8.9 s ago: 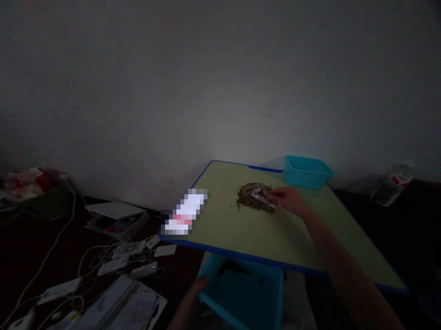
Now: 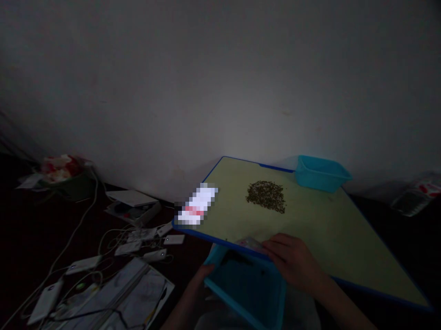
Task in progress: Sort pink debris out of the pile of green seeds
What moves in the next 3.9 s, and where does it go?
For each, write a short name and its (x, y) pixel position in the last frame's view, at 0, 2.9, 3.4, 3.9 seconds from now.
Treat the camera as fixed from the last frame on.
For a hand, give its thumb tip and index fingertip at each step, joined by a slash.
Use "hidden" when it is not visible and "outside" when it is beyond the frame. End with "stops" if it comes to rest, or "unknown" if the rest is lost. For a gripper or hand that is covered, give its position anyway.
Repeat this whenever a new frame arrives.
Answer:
clear pink-patterned plastic scraper: (253, 245) (286, 199) (282, 198) (279, 198)
right hand: (266, 251)/(258, 250) (286, 200)/(290, 202) (284, 200)/(287, 202) (284, 201)/(283, 202)

